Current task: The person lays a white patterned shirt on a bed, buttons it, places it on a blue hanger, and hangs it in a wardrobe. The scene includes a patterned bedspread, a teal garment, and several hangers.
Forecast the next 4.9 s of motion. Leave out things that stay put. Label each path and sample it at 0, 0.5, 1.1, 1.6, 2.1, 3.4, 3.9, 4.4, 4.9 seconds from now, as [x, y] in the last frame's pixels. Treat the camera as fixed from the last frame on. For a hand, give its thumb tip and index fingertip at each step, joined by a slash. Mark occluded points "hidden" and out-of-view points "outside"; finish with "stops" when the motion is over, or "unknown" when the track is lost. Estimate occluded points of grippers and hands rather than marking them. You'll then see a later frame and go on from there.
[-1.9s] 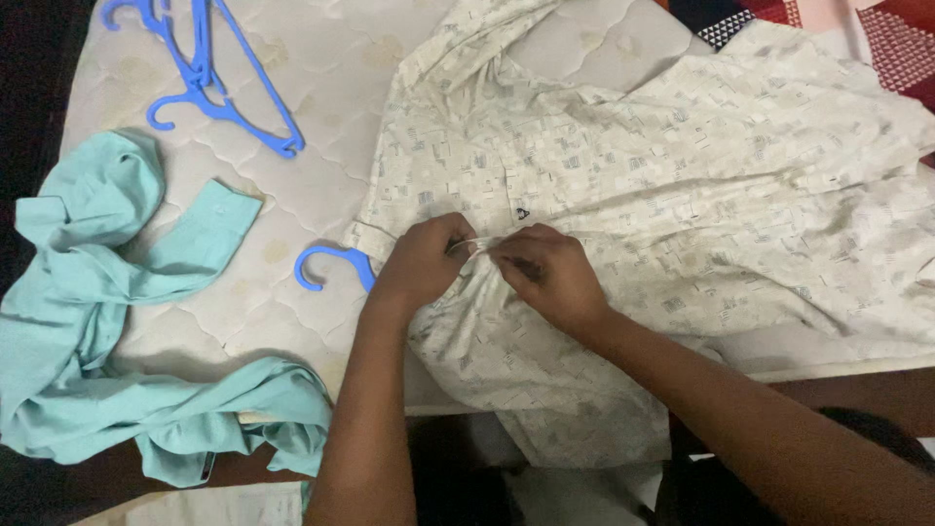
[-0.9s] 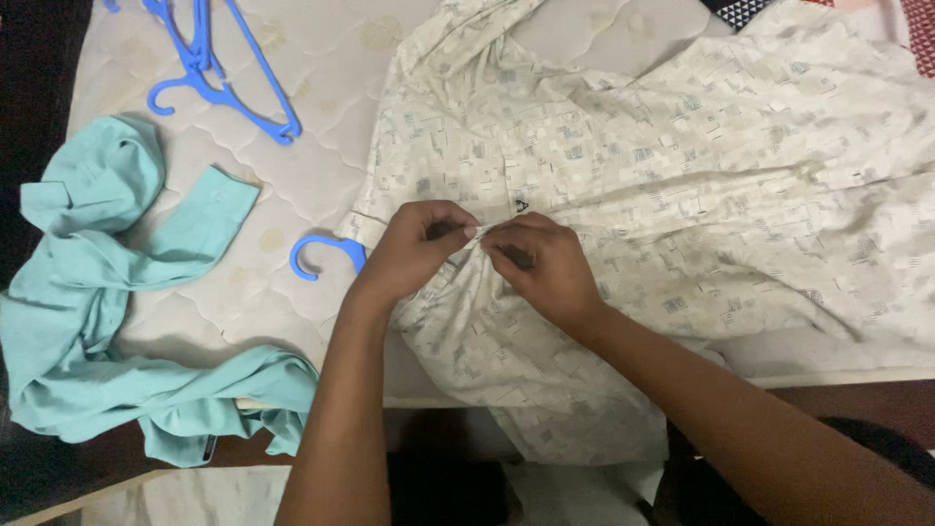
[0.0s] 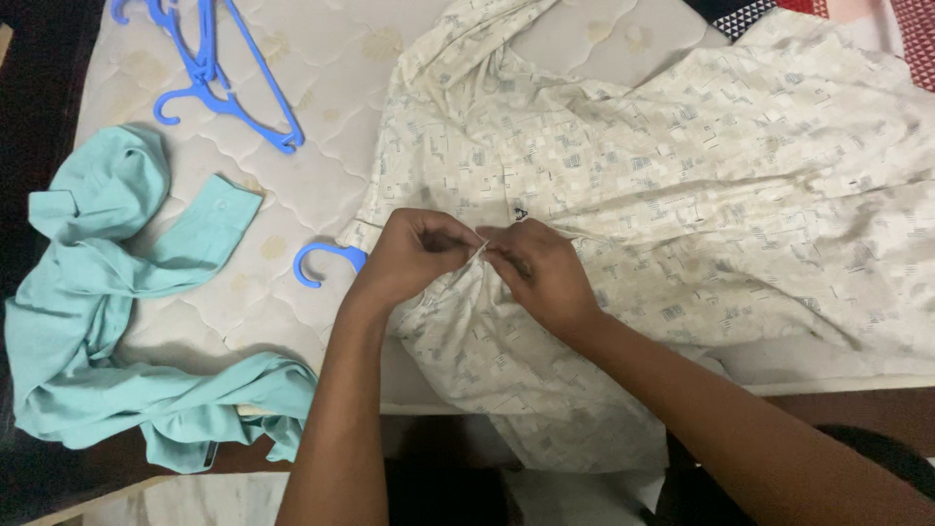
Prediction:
white patterned shirt: [625, 222] [622, 223] [627, 225] [635, 230] [627, 229] [637, 220] [642, 216] stops
left hand: [466, 254]/[478, 246] [482, 263]/[483, 248] [473, 282]/[473, 270] [516, 239]/[510, 231] [516, 232]/[522, 223] [517, 217]/[522, 214] [503, 221]/[519, 211] [522, 236]/[523, 221] [523, 236]/[527, 225]
right hand: [490, 258]/[483, 236] [506, 260]/[501, 256] [524, 266]/[517, 245] [537, 275]/[542, 266] [519, 264]/[520, 253] [537, 230]/[535, 220] [538, 231]/[533, 219] [541, 228]/[536, 218] [543, 235]/[548, 224]

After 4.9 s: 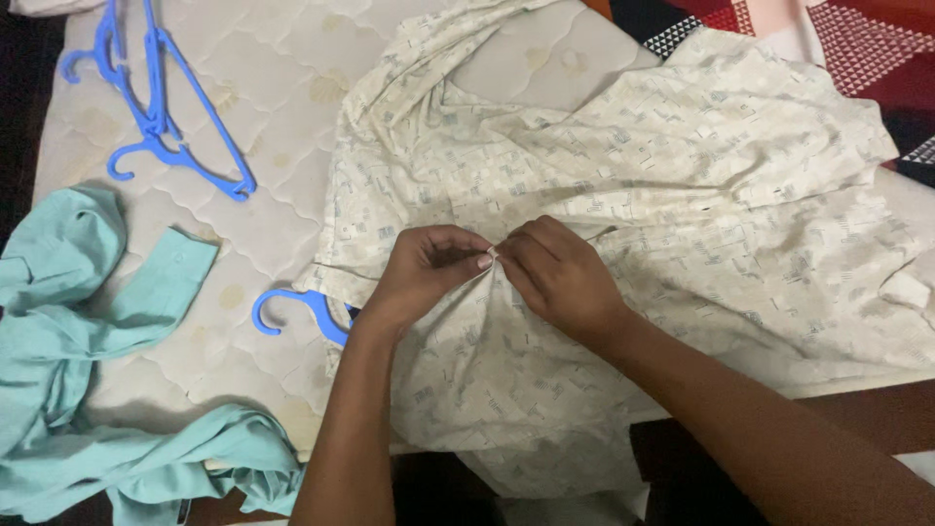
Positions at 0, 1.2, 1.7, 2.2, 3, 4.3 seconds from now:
white patterned shirt: [599, 241] [580, 246] [576, 236] [576, 244] [579, 241] [571, 230]
left hand: [485, 264]/[488, 253] [497, 228]/[494, 222] [521, 228]/[518, 219] [536, 245]/[534, 216] [529, 235]/[523, 214] [544, 266]/[538, 230]
right hand: [501, 264]/[505, 253] [587, 237]/[575, 230] [521, 273]/[523, 268] [562, 264]/[552, 247] [552, 252]/[546, 237] [553, 256]/[553, 248]

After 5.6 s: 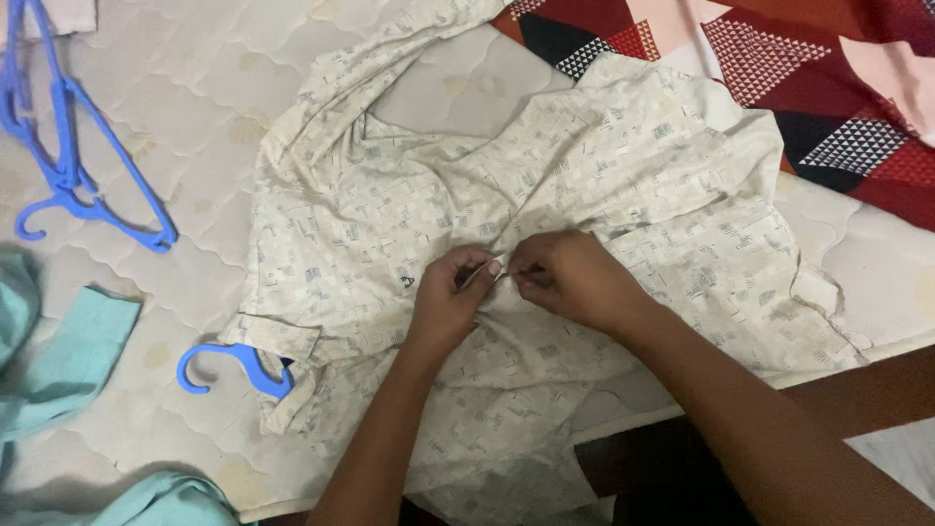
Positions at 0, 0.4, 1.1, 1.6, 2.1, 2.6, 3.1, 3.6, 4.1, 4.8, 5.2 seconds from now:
left hand: [496, 267]/[497, 267] [496, 267]/[500, 262] [496, 284]/[502, 269] [496, 267]/[498, 263] [498, 317]/[465, 313] [504, 275]/[505, 272] [496, 279]/[499, 273] [492, 253]/[497, 245] [491, 268]/[497, 255] [510, 278]/[501, 261] [452, 331]/[457, 311]
right hand: [518, 287]/[514, 270] [513, 275]/[510, 264] [513, 277]/[509, 266] [516, 271]/[514, 262] [546, 292]/[540, 282] [528, 296]/[527, 287] [515, 289]/[508, 275] [515, 265]/[506, 245] [515, 270]/[507, 257] [522, 258]/[518, 248] [550, 267]/[530, 239]

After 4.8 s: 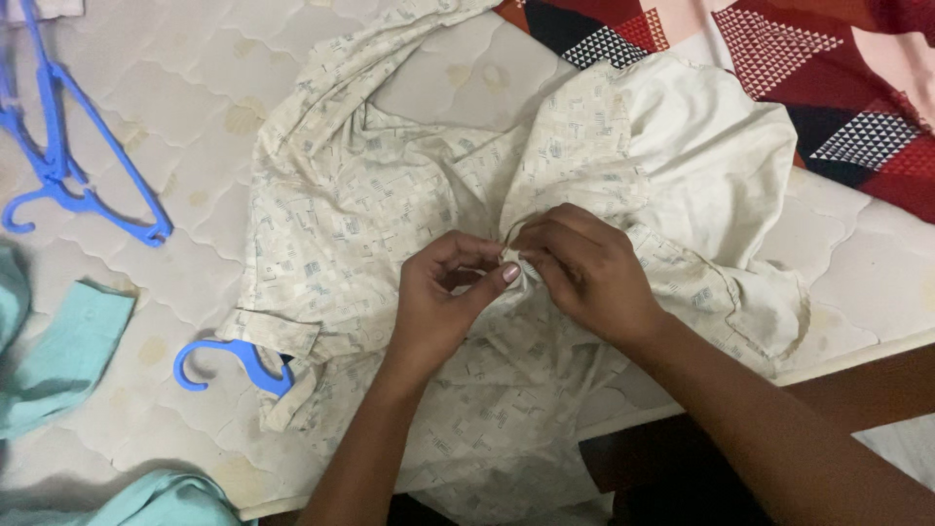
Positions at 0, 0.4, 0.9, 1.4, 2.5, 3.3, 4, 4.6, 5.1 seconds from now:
white patterned shirt: [504, 245] [506, 246] [502, 243] [499, 244] [500, 241] [500, 241] [507, 238] [542, 259] [555, 254]
blue plastic hanger: [247, 355] [247, 355] [247, 355] [247, 355] [247, 355] [247, 355] [247, 355] [268, 348] [260, 310]
left hand: [514, 273]/[505, 255] [454, 326]/[459, 306] [523, 302]/[510, 275] [500, 272]/[497, 268] [497, 274]/[494, 265] [501, 278]/[503, 264] [498, 279]/[500, 273] [245, 329]/[205, 298] [232, 250]/[198, 236]
right hand: [528, 253]/[523, 242] [555, 260]/[535, 231] [533, 286]/[533, 258] [533, 290]/[531, 282] [518, 290]/[506, 275] [516, 274]/[505, 257] [533, 275]/[512, 261] [765, 152]/[776, 140] [669, 166]/[704, 118]

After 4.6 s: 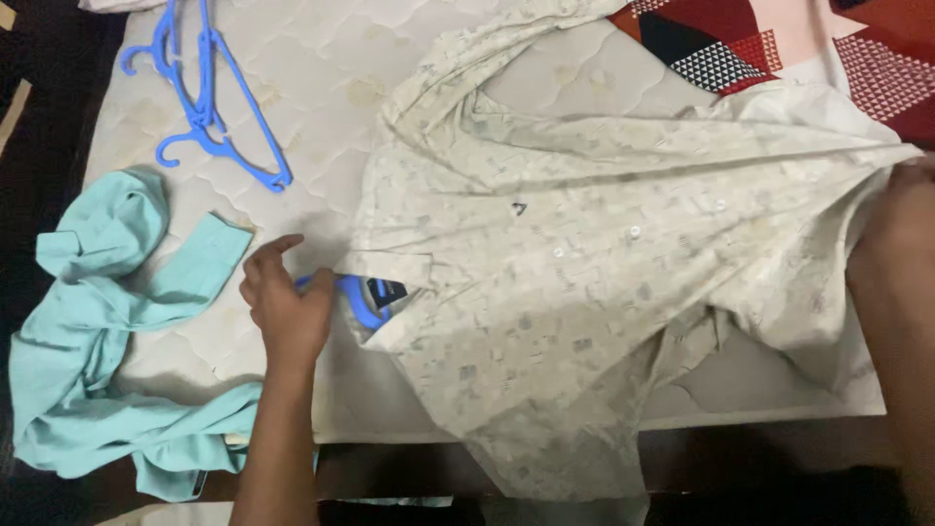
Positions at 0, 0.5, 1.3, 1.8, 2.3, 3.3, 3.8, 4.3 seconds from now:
white patterned shirt: [606, 256] [622, 246] [369, 413] [373, 416] [408, 412] [502, 323] [483, 237] [554, 229]
blue plastic hanger: [352, 292] [362, 247] hidden hidden hidden hidden hidden hidden
left hand: [334, 276]/[307, 242] [344, 199]/[320, 183] unknown
right hand: [860, 183]/[875, 172] [751, 173]/[794, 128] unknown

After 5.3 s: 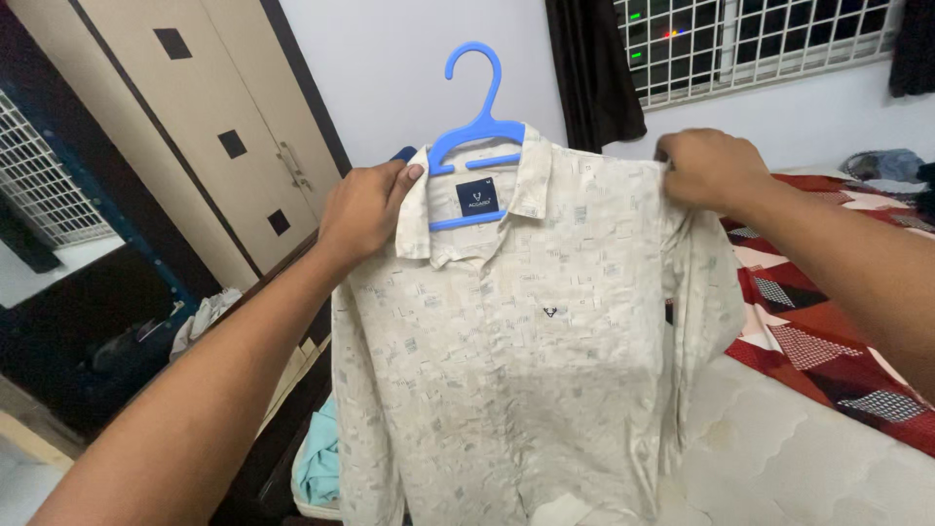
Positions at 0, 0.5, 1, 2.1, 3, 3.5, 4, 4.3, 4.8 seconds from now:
white patterned shirt: [519, 365] [536, 372] [556, 362] [588, 404] [606, 386] [569, 292] [536, 305] [498, 335] [381, 448]
blue plastic hanger: [481, 131] [511, 145] [542, 139] [556, 186] [574, 187] [553, 166] [461, 159] [390, 197] [252, 256]
left hand: [418, 165]/[401, 197] [438, 165]/[437, 186] [421, 229]/[425, 229] [508, 218]/[505, 231] [486, 223]/[491, 217] unknown
right hand: [680, 171]/[659, 159] [507, 129]/[513, 133] [547, 119]/[557, 124] [556, 162]/[567, 168] [581, 161]/[603, 177] [560, 142]/[570, 150] [460, 146]/[474, 149] [382, 184]/[413, 175] [258, 251]/[255, 243]

